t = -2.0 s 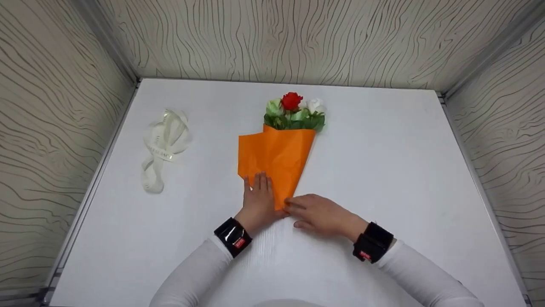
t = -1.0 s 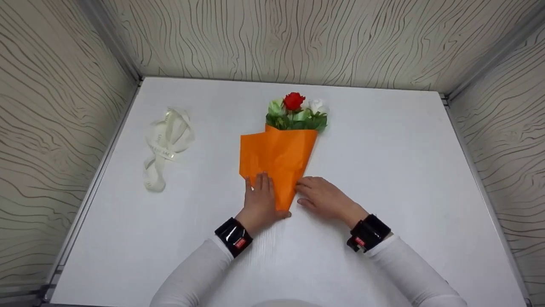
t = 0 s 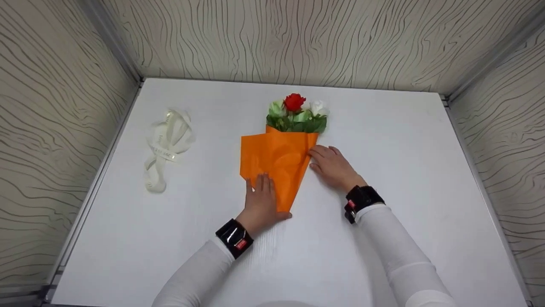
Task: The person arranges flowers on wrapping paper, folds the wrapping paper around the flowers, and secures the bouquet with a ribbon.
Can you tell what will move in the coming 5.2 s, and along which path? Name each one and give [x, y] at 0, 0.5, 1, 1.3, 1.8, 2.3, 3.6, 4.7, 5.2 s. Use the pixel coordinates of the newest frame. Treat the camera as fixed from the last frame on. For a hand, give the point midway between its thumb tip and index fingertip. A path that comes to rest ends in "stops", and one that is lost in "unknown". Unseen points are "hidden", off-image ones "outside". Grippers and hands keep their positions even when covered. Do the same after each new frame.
bouquet of roses in orange wrapping paper: [283, 155] [283, 155] [283, 155] [283, 155] [283, 155] [283, 155] [283, 156] [343, 125] [346, 122]
right hand: [316, 166] [316, 169] [305, 214] [311, 201] [317, 171] [320, 155] [279, 207] [328, 167] unknown

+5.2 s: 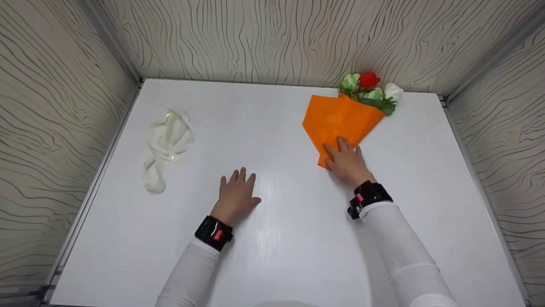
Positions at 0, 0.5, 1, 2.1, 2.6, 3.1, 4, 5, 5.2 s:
cream ribbon: [167, 148] [167, 148] [169, 143] [272, 170] [269, 168] [269, 168] [274, 167] [279, 179] [280, 179]
left hand: [264, 194] [251, 183] [188, 159] [266, 196] [232, 190] [190, 182] [251, 173] [274, 183] [270, 185]

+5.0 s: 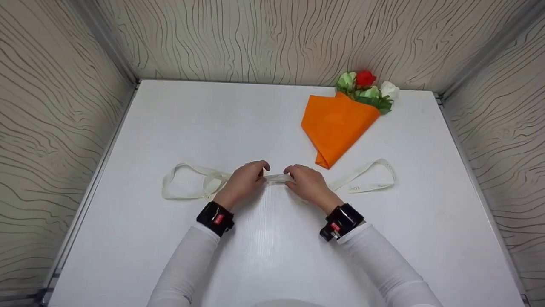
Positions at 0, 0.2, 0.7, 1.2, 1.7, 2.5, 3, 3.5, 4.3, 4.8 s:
cream ribbon: [277, 178] [278, 178] [282, 169] [290, 171] [292, 156] [294, 155] [294, 161] [298, 160] [293, 176] [292, 180]
left hand: [272, 182] [268, 184] [243, 176] [217, 177] [168, 158] [152, 156] [155, 162] [154, 170] [153, 169] [160, 174]
right hand: [293, 185] [304, 185] [345, 177] [387, 179] [435, 168] [454, 169] [457, 174] [488, 163] [458, 186] [452, 185]

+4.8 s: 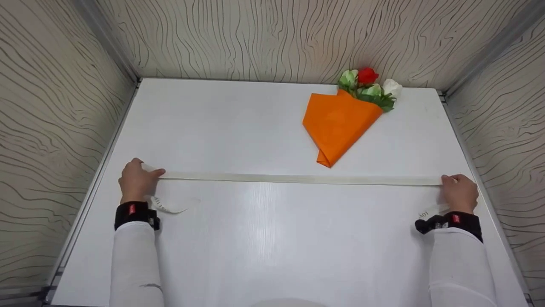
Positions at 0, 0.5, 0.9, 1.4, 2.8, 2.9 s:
bouquet of roses in orange wrapping paper: [345, 116] [345, 116] [345, 116] [328, 119] [307, 120] [306, 120]
left hand: [161, 174] [168, 165] [241, 169] [282, 183] [301, 175] unknown
right hand: [455, 184] [438, 171] [348, 158] [321, 166] [317, 162] [317, 160]

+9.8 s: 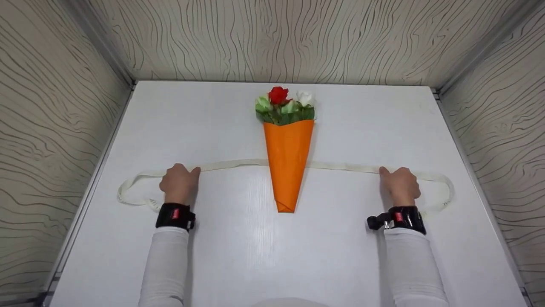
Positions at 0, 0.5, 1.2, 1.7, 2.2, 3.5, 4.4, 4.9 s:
cream ribbon: [262, 162] [262, 163] [262, 165] [262, 163] [261, 161] [264, 136] [283, 123] [282, 124]
left hand: [199, 180] [199, 178] [199, 174] [196, 157] [197, 138] [281, 118] [295, 139] [286, 135]
right hand: [395, 180] [394, 179] [392, 169] [395, 156] [403, 139] [322, 102] [293, 133] [305, 130]

